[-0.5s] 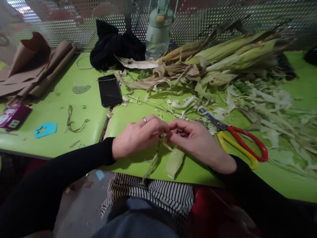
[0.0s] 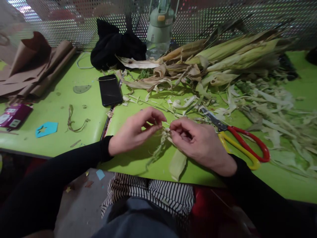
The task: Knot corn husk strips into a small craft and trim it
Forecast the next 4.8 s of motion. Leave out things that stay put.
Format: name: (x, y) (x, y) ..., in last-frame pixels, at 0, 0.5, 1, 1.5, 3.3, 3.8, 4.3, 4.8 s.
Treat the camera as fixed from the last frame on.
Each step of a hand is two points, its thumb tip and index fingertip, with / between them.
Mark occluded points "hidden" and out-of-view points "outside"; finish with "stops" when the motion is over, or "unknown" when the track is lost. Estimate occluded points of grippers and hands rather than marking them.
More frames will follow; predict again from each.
knotted corn husk craft: (165, 136) (163, 139) (166, 129) (166, 130) (158, 113) (158, 112) (160, 114) (161, 115)
red and yellow handled scissors: (230, 135) (230, 135) (230, 135) (230, 135) (235, 134) (203, 149) (198, 147) (204, 144)
left hand: (160, 127)/(164, 123) (162, 122)/(160, 116) (169, 132)/(168, 127) (171, 136)/(166, 130) (160, 111)/(155, 112) (158, 110)/(155, 106) (161, 115)/(156, 111) (162, 118)/(158, 113)
right hand: (172, 132)/(170, 134) (169, 141)/(169, 144) (173, 122)/(172, 121) (168, 122)/(169, 125) (234, 136)/(236, 141) (215, 152)/(201, 167) (207, 154)/(192, 162) (210, 152)/(195, 154)

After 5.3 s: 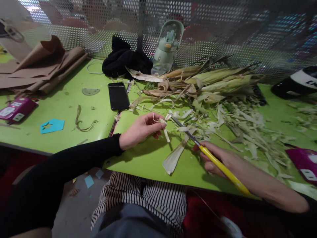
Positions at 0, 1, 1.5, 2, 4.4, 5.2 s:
knotted corn husk craft: (164, 124) (163, 126) (158, 116) (153, 104) (157, 111) (166, 114)
red and yellow handled scissors: (201, 149) (197, 149) (208, 139) hidden (188, 148) (189, 161)
left hand: (168, 124)/(164, 122) (170, 128)/(165, 125) (162, 116)/(155, 111) (157, 106)/(154, 102) (162, 113)/(158, 109) (159, 120)/(163, 120)

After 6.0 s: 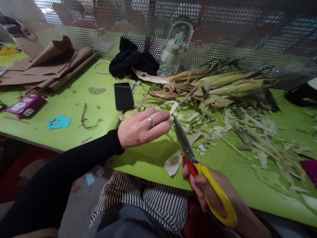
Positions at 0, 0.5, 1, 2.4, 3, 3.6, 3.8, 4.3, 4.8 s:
knotted corn husk craft: (172, 114) (162, 112) (164, 119) (163, 121) (165, 117) (162, 111) stops
red and yellow handled scissors: (195, 167) (204, 158) (215, 152) hidden (215, 144) (196, 151) (193, 149) (193, 148) (197, 152)
left hand: (164, 124)/(170, 126) (165, 115)/(161, 110) (166, 124)/(163, 122) (164, 127)/(163, 125) (162, 112)/(157, 112) (162, 112)/(160, 106) stops
right hand: (187, 170)/(181, 172) (201, 162)/(191, 162) (212, 166)/(216, 147) unknown

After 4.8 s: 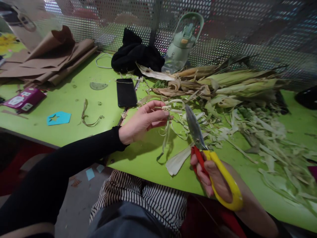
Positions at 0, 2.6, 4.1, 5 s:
knotted corn husk craft: (168, 111) (172, 125) (186, 128) (187, 136)
red and yellow handled scissors: (204, 154) hidden (233, 141) (233, 141)
left hand: (169, 112)/(164, 106) (178, 129)/(183, 116) (187, 123)/(181, 127) (189, 134)/(181, 135)

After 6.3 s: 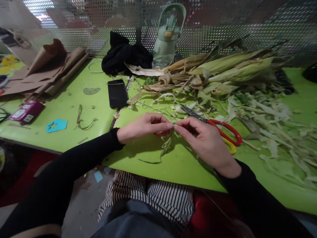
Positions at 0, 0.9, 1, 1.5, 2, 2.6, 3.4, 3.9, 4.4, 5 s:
knotted corn husk craft: (172, 129) (173, 119) (174, 119) (173, 122) (172, 120) (175, 123) (173, 122) (169, 113) (171, 107) (170, 105)
red and yellow handled scissors: (211, 126) (211, 126) (211, 126) (211, 126) (211, 126) (211, 126) (211, 126) (211, 126) (209, 127) (232, 127)
left hand: (179, 129)/(170, 130) (174, 116)/(171, 118) (176, 115)/(168, 119) (174, 122)/(170, 122) (178, 127)/(168, 121) (172, 120)/(167, 124) (176, 121)/(174, 121) (170, 115)/(168, 106) (174, 114)/(171, 106) (174, 114)/(173, 100)
right hand: (174, 126)/(175, 128) (178, 124)/(175, 123) (174, 125)/(173, 123) (169, 125)/(172, 133) (174, 119)/(176, 126) (180, 120)/(181, 128) (175, 122)/(177, 132) (166, 123)/(168, 128) (200, 126)/(210, 129) (214, 139)/(219, 134)

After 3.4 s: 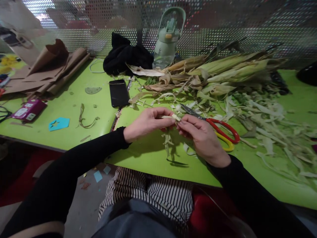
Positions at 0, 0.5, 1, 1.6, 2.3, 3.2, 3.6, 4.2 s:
knotted corn husk craft: (174, 120) (170, 112) (172, 106) (172, 104) (169, 101) (169, 103) (168, 102) (181, 108)
red and yellow handled scissors: (209, 124) (209, 124) (208, 125) (231, 125) (200, 134) (200, 134) (216, 123) (230, 128)
left hand: (177, 119)/(175, 119) (171, 114)/(169, 105) (175, 112)/(172, 105) (176, 112)/(174, 98) (174, 109)/(172, 99) (177, 111)/(173, 103) (174, 110)/(169, 93) (181, 117)/(181, 96)
right hand: (176, 120)/(177, 129) (167, 121)/(169, 127) (200, 124)/(209, 127) (213, 137)/(218, 132) (187, 142)/(195, 139) (194, 141)/(194, 135) (208, 130)/(215, 129) (179, 110)/(178, 112)

